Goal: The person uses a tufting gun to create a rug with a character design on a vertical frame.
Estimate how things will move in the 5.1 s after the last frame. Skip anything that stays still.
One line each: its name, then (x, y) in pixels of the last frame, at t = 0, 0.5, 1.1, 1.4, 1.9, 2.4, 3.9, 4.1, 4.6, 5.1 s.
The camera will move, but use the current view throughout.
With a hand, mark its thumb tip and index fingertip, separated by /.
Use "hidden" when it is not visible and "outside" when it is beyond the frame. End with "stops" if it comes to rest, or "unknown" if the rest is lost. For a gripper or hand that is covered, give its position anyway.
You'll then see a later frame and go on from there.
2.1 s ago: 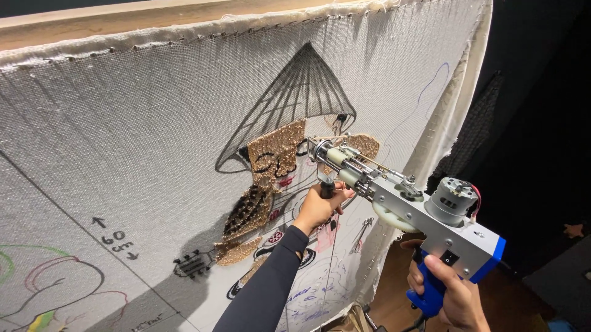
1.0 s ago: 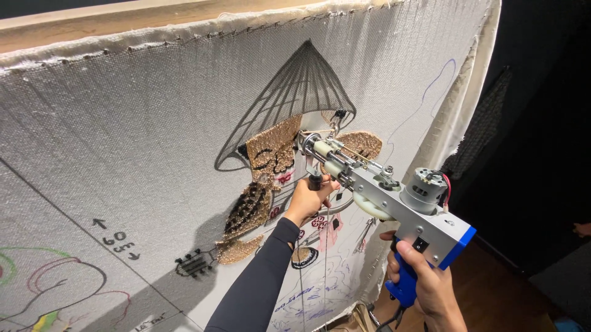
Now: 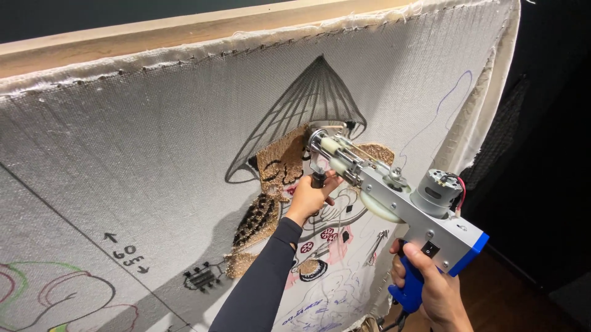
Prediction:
silver and blue tufting gun: (399, 205) (403, 200) (443, 219) (454, 220) (443, 210) (438, 207) (356, 209) (331, 226) (292, 246) (292, 249)
left hand: (339, 181)/(338, 179) (339, 174)/(340, 167) (364, 194)/(368, 192) (367, 192)/(371, 192) (359, 190)/(364, 188) (354, 188)/(358, 187) (285, 222)/(288, 218) (268, 242)/(269, 234) (233, 261)/(233, 263) (233, 264)/(234, 266)
right hand: (408, 247)/(395, 251) (411, 244)/(394, 245) (472, 273)/(435, 253) (484, 271)/(443, 254) (477, 262)/(434, 246) (473, 257)/(432, 244) (455, 178)/(401, 172) (379, 172)/(370, 170) (311, 161)/(313, 157) (315, 161)/(319, 163)

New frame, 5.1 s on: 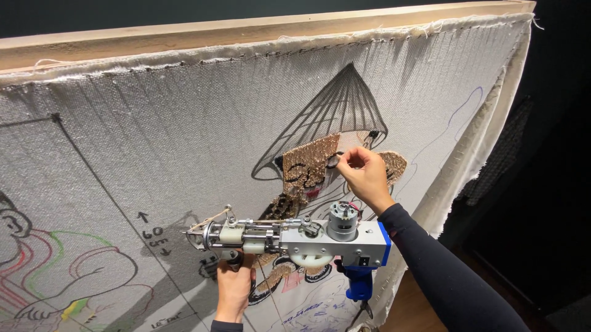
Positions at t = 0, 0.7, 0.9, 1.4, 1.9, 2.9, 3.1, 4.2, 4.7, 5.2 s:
silver and blue tufting gun: (308, 245) (322, 251) (328, 257) (368, 242) (439, 232) (410, 224) (412, 223) (410, 222) (429, 223) (439, 227)
left hand: (251, 255)/(252, 257) (264, 257)/(263, 260) (272, 259)/(270, 262) (309, 243)/(309, 246) (367, 220)/(370, 220) (344, 219)/(345, 217) (345, 218)/(346, 216) (344, 216)/(343, 212) (360, 213)/(361, 214) (370, 213)/(371, 215)
right hand: (340, 160)/(343, 163) (355, 190)/(352, 189) (358, 203)/(353, 200) (435, 261)/(420, 242) (470, 274)/(449, 269) (440, 260)/(424, 256) (441, 258)/(425, 254) (442, 256)/(424, 252) (470, 259)/(440, 256) (479, 262)/(447, 261)

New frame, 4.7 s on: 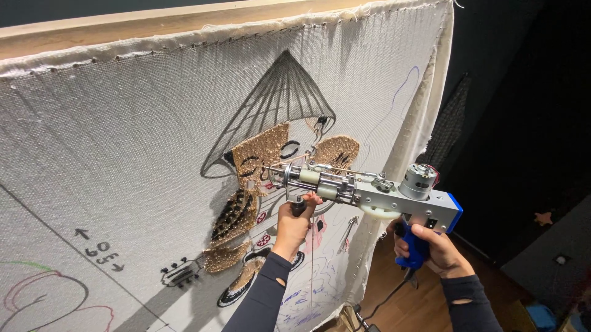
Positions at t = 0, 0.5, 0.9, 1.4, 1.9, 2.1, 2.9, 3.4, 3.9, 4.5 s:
silver and blue tufting gun: (379, 199) (388, 201) (394, 203) (392, 196) (390, 193) (389, 193) (360, 189) (351, 190) stops
left hand: (315, 199)/(317, 200) (325, 198)/(326, 200) (332, 198)/(331, 196) (335, 189)/(333, 180) (335, 187)/(331, 181) (334, 187)/(329, 180) (317, 178)/(313, 181) (309, 177)/(306, 178) (308, 177)/(303, 178) (307, 171)/(304, 173)
right hand: (416, 227)/(392, 229) (425, 229)/(399, 232) (427, 234)/(404, 237) (418, 228)/(405, 232) (414, 226)/(400, 231) (413, 225)/(398, 230) (376, 221)/(369, 222) (363, 226)/(358, 230) stops

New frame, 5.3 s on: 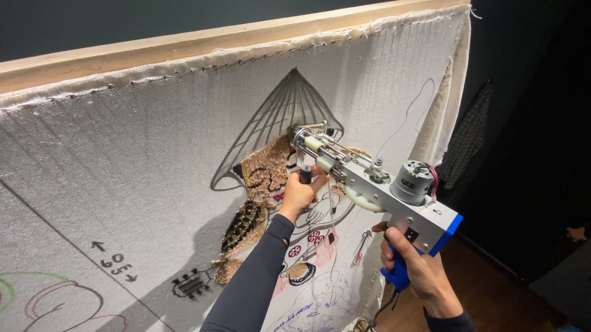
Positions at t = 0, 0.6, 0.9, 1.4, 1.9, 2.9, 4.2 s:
silver and blue tufting gun: (379, 191) (419, 208) (397, 211) (391, 208) (370, 199) (374, 192) (405, 210)
left hand: (326, 177)/(322, 171) (355, 189)/(349, 193) (345, 201)/(341, 198) (342, 200)/(338, 196) (326, 189)/(322, 187) (324, 176)/(319, 178) (350, 199)/(347, 197)
right hand: (391, 230)/(378, 232) (450, 252)/(419, 245) (423, 252)/(408, 256) (419, 246)/(398, 249) (388, 233)/(383, 241) (384, 228)/(376, 237) (436, 249)/(406, 250)

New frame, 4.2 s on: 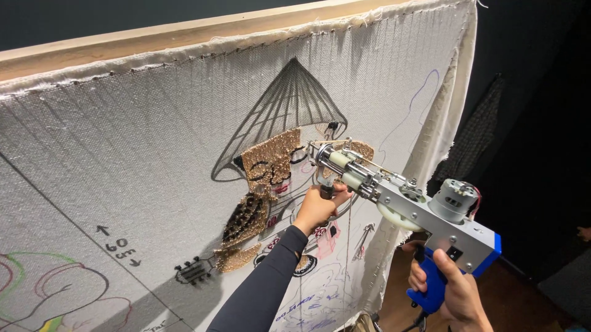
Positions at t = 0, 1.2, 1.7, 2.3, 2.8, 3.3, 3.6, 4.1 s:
silver and blue tufting gun: (408, 208) (434, 220) (440, 211) (426, 207) (409, 207) (404, 207) (388, 204) (372, 202)
left hand: (350, 195)/(347, 193) (315, 180)/(323, 175) (296, 147)/(302, 147) (320, 170)/(325, 166) (355, 199)/(347, 195) (352, 197)/(343, 194) (340, 192)/(334, 190) (323, 188)/(319, 182)
right hand: (439, 250)/(408, 249) (468, 266)/(429, 262) (473, 255)/(431, 252) (457, 250)/(422, 250) (439, 248)/(411, 250) (432, 246)/(406, 250) (408, 243)/(390, 244) (386, 237)/(375, 246)

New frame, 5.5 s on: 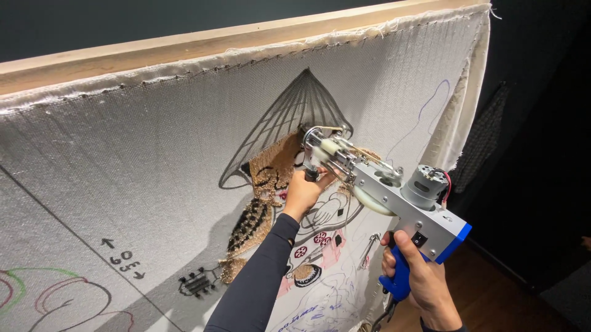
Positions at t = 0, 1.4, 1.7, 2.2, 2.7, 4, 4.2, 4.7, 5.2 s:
silver and blue tufting gun: (386, 195) (412, 218) (411, 218) (403, 214) (385, 211) (404, 202) (420, 210) (417, 220) (430, 222)
left hand: (335, 175)/(330, 174) (355, 205)/(354, 207) (357, 205)/(350, 206) (352, 200)/(347, 205) (338, 194)/(334, 196) (349, 185)/(341, 190) (356, 190)/(353, 188) (360, 201)/(355, 193) (313, 170)/(324, 168)
right hand: (399, 233)/(386, 244) (444, 262)/(414, 261) (442, 260)/(415, 262) (429, 252)/(405, 252) (403, 247)/(390, 257) (426, 243)/(398, 243) (452, 254)/(416, 250) (448, 262)/(416, 260) (459, 264)/(428, 262)

